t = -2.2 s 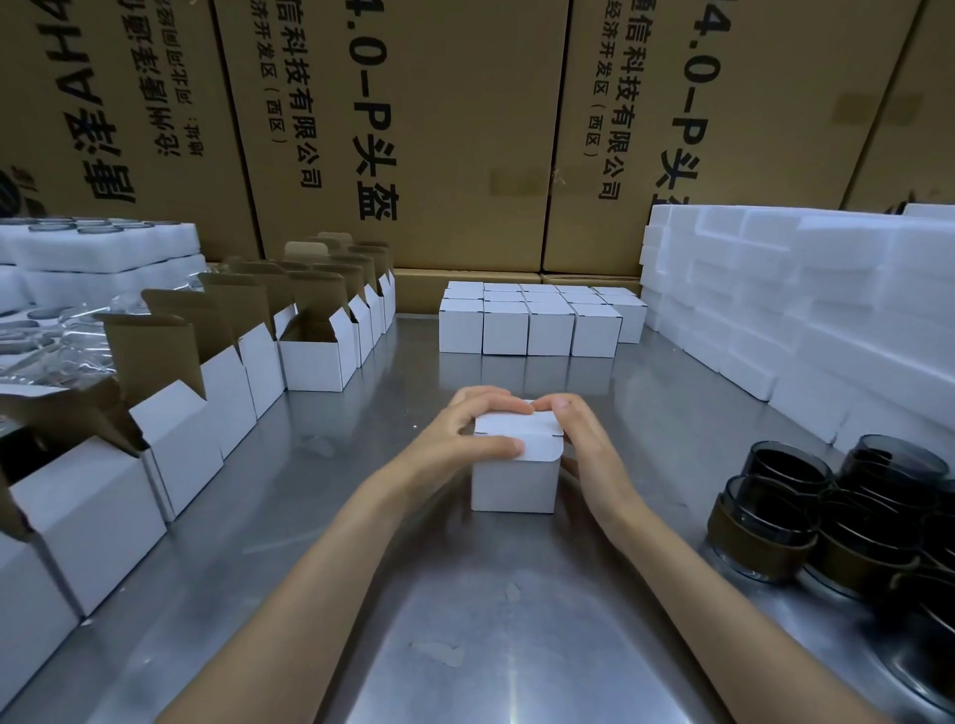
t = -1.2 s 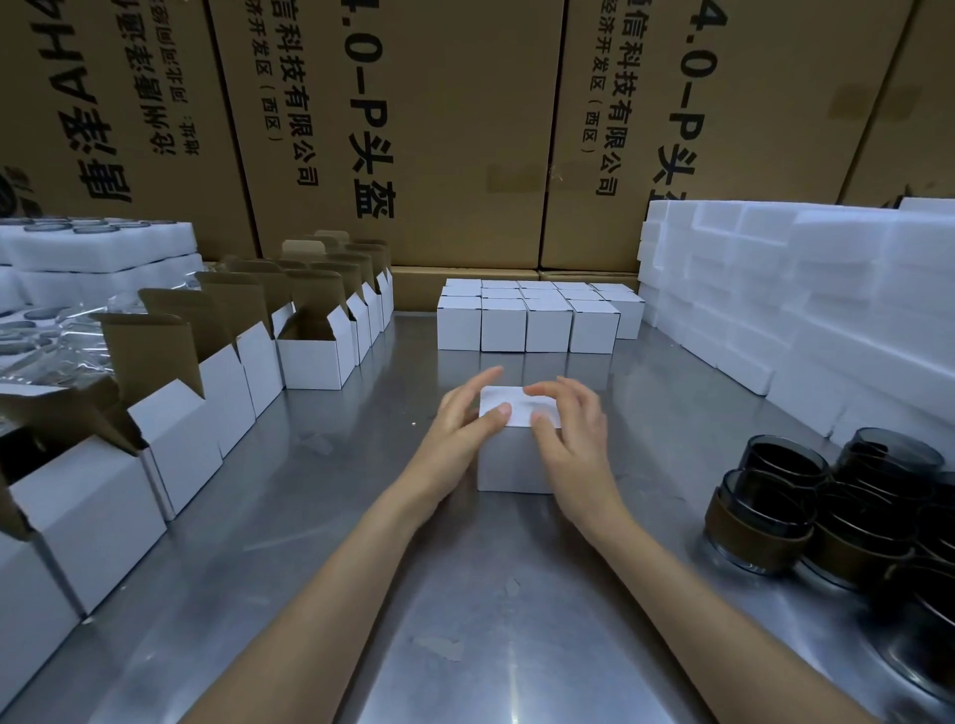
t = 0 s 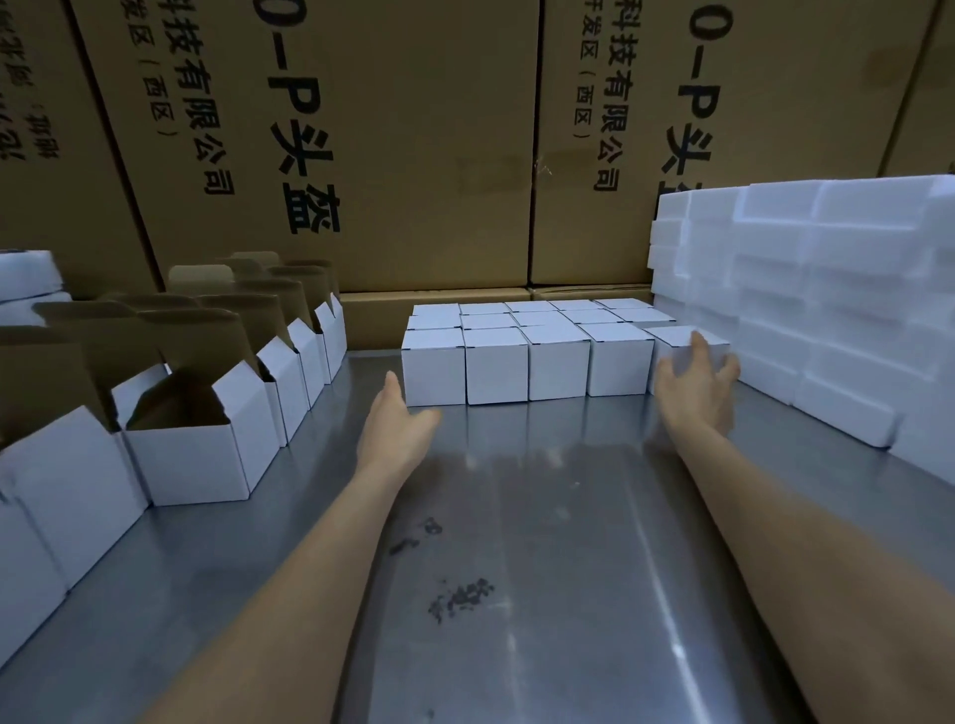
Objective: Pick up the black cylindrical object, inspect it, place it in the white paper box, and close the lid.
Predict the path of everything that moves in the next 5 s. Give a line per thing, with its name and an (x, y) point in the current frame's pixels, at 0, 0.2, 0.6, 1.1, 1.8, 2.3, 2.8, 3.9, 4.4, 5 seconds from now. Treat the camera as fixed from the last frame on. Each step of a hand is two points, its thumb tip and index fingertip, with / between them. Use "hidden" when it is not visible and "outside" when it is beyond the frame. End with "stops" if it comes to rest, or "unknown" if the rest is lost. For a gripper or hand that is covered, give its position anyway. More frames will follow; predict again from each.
small white paper box: (201, 440) (201, 440) (201, 440) (201, 440) (284, 429) (440, 593) (448, 619) outside stops
black glass cup with brown band: outside outside outside outside outside outside outside (556, 633) (529, 558) (555, 575)
left hand: (441, 401)/(398, 372) (446, 412)/(439, 387) (445, 415)/(430, 383) (370, 468)/(368, 432) (357, 491)/(339, 420) (533, 609)/(492, 486) (551, 608)/(511, 501) outside/(576, 594) (651, 682)/(520, 507) outside/(556, 541)
right hand: (670, 354)/(699, 332) (671, 355)/(704, 334) (670, 377)/(682, 365) (613, 476)/(616, 470) (606, 536)/(600, 522) (517, 642)/(530, 530) (721, 545)/(743, 496) (615, 594)/(552, 547) (564, 612)/(521, 578) (656, 547)/(506, 573)

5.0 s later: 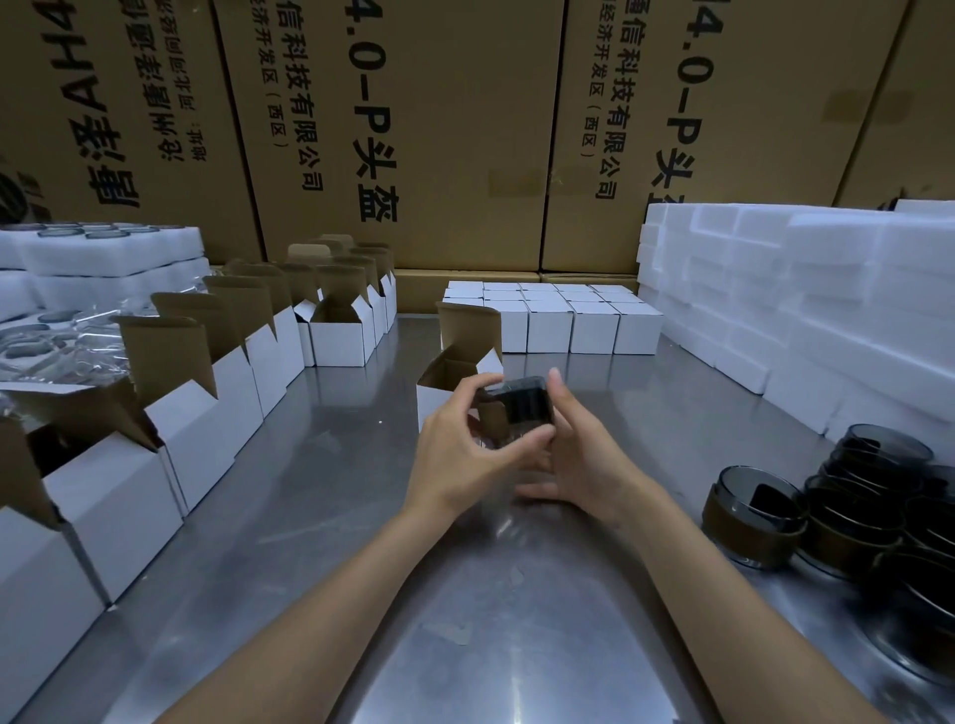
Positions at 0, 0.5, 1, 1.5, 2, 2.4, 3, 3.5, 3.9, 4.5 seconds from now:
black glass cup with brown band: (515, 411) (517, 434) (523, 425) (530, 404) (537, 394) (525, 394) (531, 394) (521, 392) (531, 395) (545, 383)
left hand: (549, 428)/(511, 380) (489, 377)/(522, 434) (516, 397)/(510, 403) (542, 433)/(511, 361) (538, 433)/(492, 345) (528, 430)/(506, 366) (536, 429)/(508, 354) (514, 427)/(496, 359) (534, 428)/(502, 362) (506, 396)/(469, 341)
right hand: (542, 371)/(490, 402) (521, 387)/(494, 483) (526, 391)/(486, 440) (536, 378)/(496, 400) (511, 399)/(521, 389) (563, 362)/(497, 402) (519, 394)/(505, 389) (547, 376)/(492, 403) (500, 401)/(550, 374) (568, 368)/(511, 385)

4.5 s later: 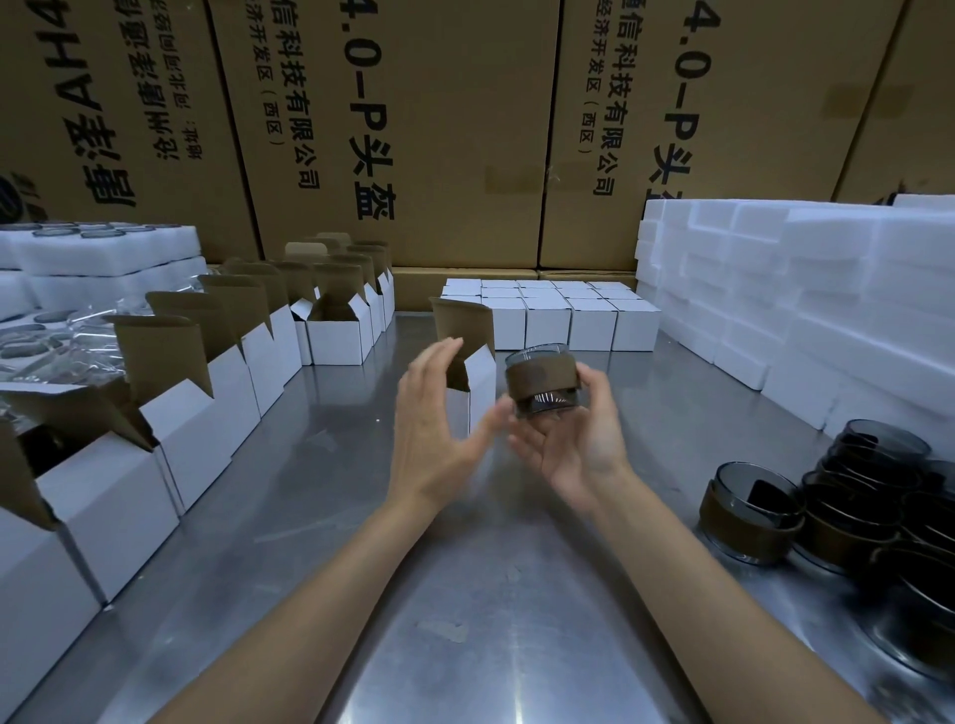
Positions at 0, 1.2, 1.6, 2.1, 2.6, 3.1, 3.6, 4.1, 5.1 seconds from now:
small white paper box: (460, 388) (513, 424) (513, 421) (513, 423) (523, 432) (528, 436) (525, 443) stops
black glass cup with brown band: (542, 381) (582, 361) (588, 358) (536, 358) (517, 404) (526, 409) hidden hidden hidden
left hand: (502, 394)/(465, 339) (480, 399)/(475, 377) (476, 404)/(482, 380) (531, 450)/(482, 381) (530, 453)/(494, 390) (479, 383)/(485, 368) (493, 403)/(511, 399) (542, 437)/(515, 405) (531, 426)/(528, 400)
right hand: (565, 365)/(508, 383) (566, 355)/(559, 355) (574, 353)/(578, 345) (523, 371)/(539, 340) (518, 408)/(521, 420) (558, 377)/(538, 372) (545, 405)/(534, 391) (551, 388)/(530, 398) (533, 401)/(525, 398)

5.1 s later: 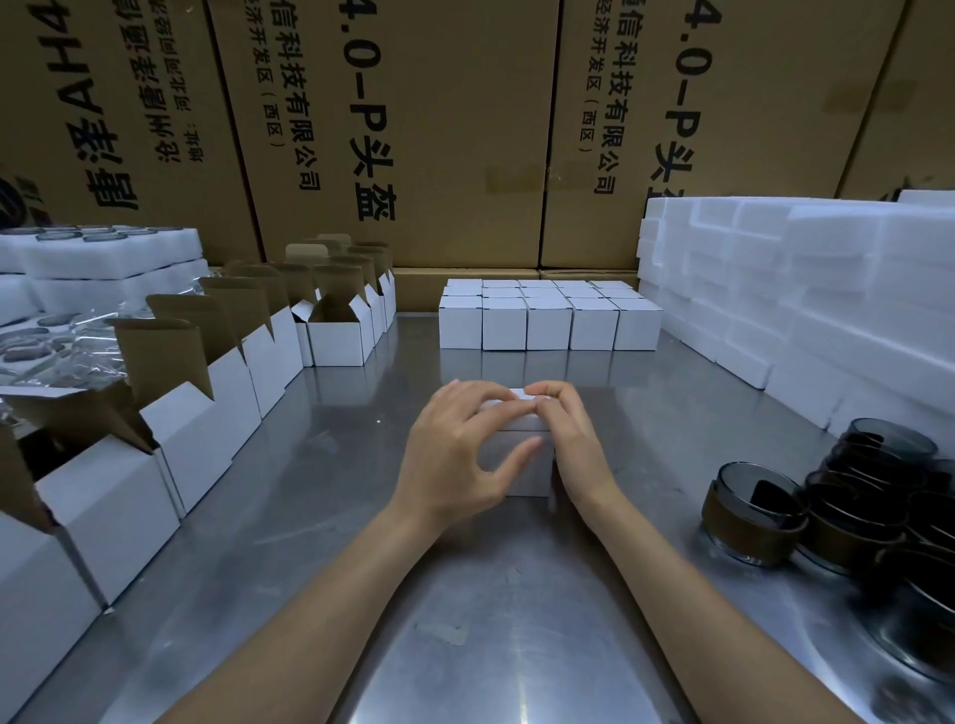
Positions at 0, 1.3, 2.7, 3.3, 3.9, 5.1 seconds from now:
small white paper box: (518, 443) (462, 338) stops
black glass cup with brown band: (754, 514) (754, 514) (760, 511) (477, 461) (513, 445) (538, 413)
left hand: (531, 426)/(528, 400) (455, 353)/(423, 320) (480, 455)/(491, 453) (481, 468)/(485, 406) (524, 485)/(505, 435) (543, 464)/(512, 380)
right hand: (533, 402)/(525, 398) (508, 388)/(506, 394) (622, 442)/(652, 442) (481, 458)/(467, 434) (480, 464)/(527, 421) (557, 371)/(504, 424)

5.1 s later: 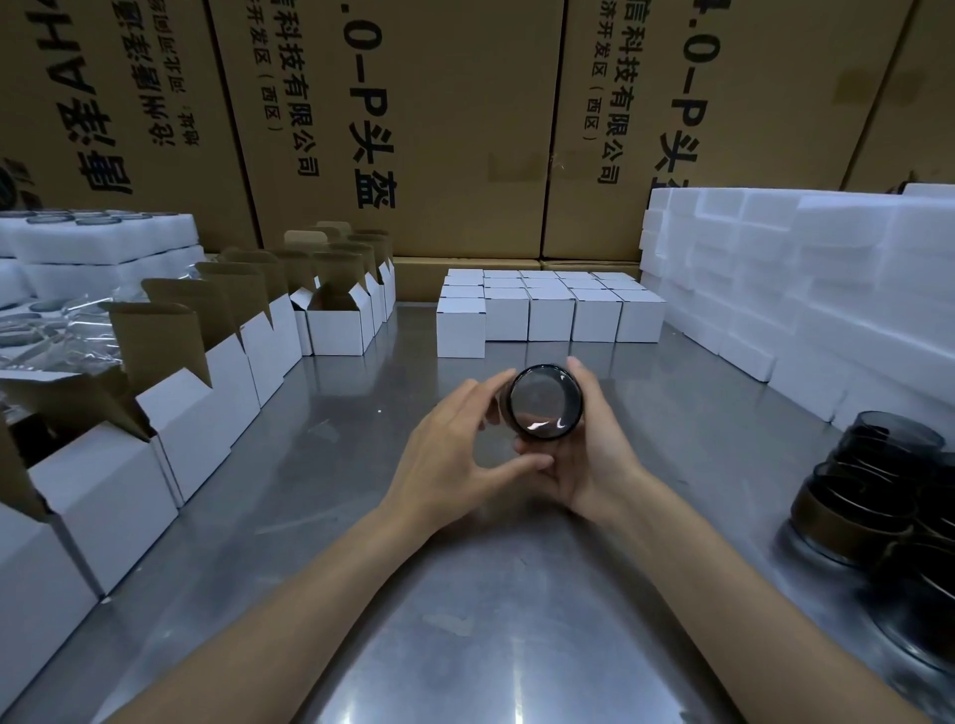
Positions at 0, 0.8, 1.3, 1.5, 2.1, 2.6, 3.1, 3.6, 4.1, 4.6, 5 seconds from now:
black glass cup with brown band: (543, 403) (544, 403) (529, 404) (521, 392) (513, 392) (538, 388) (516, 384) (530, 383) (509, 390) (513, 405) (503, 437)
left hand: (549, 454)/(517, 369) (551, 459)/(511, 353) (526, 436)/(504, 362) (520, 428)/(493, 358) (525, 430)/(497, 361) (542, 440)/(490, 343) (517, 425)/(487, 359) (534, 430)/(491, 346) (511, 427)/(483, 367) (536, 458)/(495, 360) (486, 472)/(491, 394)
right hand: (563, 360)/(508, 414) (558, 384)/(505, 388) (541, 371)/(506, 386) (550, 377)/(491, 401) (552, 366)/(507, 390) (534, 391)/(536, 381) (559, 374)/(492, 411) (525, 388)/(543, 381) (532, 388)/(497, 401) (501, 431)/(524, 380) (487, 469)/(516, 412)

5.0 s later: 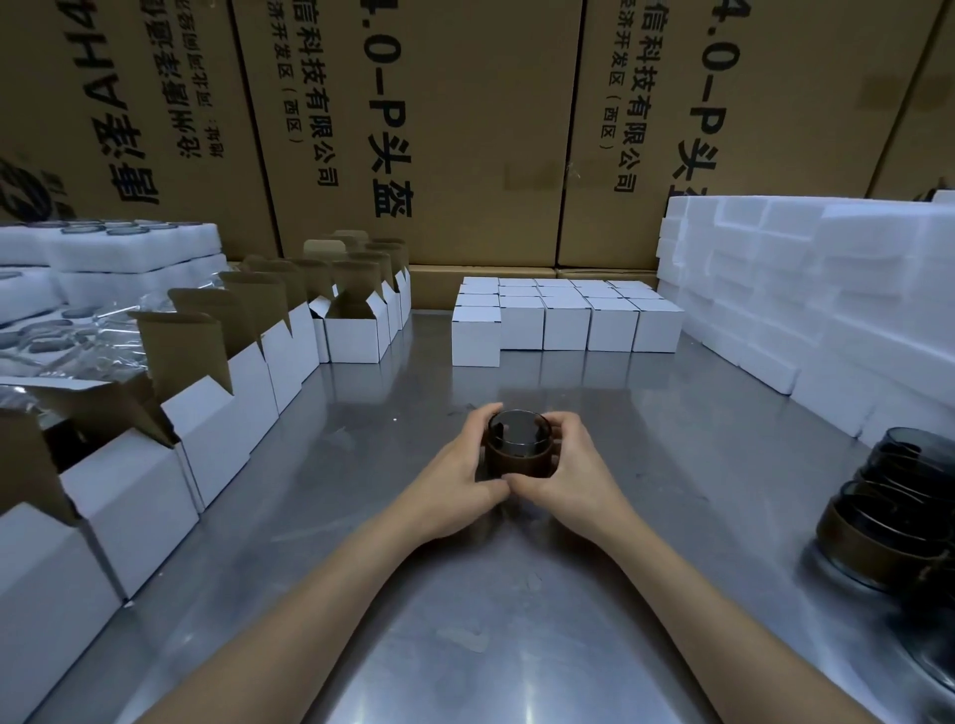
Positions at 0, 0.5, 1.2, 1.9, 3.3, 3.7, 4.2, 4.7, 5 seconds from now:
small white paper box: (357, 330) (357, 330) (380, 330) (495, 377) (526, 420) (527, 418) (546, 434) (552, 440) (549, 447)
black glass cup with brown band: (518, 448) (515, 447) (517, 447) (532, 472) (535, 483) (527, 473) (553, 387) (550, 418) (550, 418)
left hand: (500, 483)/(506, 404) (399, 366)/(381, 340) (431, 353)/(410, 334) (509, 384)/(531, 370) (505, 395)/(466, 362) (505, 443)/(482, 377) (529, 454)/(509, 378) (482, 369)/(506, 368) (520, 389)/(531, 370)
right hand: (502, 480)/(532, 423) (504, 431)/(527, 407) (503, 437)/(518, 421) (534, 434)/(529, 429) (594, 372)/(587, 393) (500, 470)/(519, 482) (550, 408)/(552, 411) (633, 376)/(617, 366) (583, 382)/(558, 375)

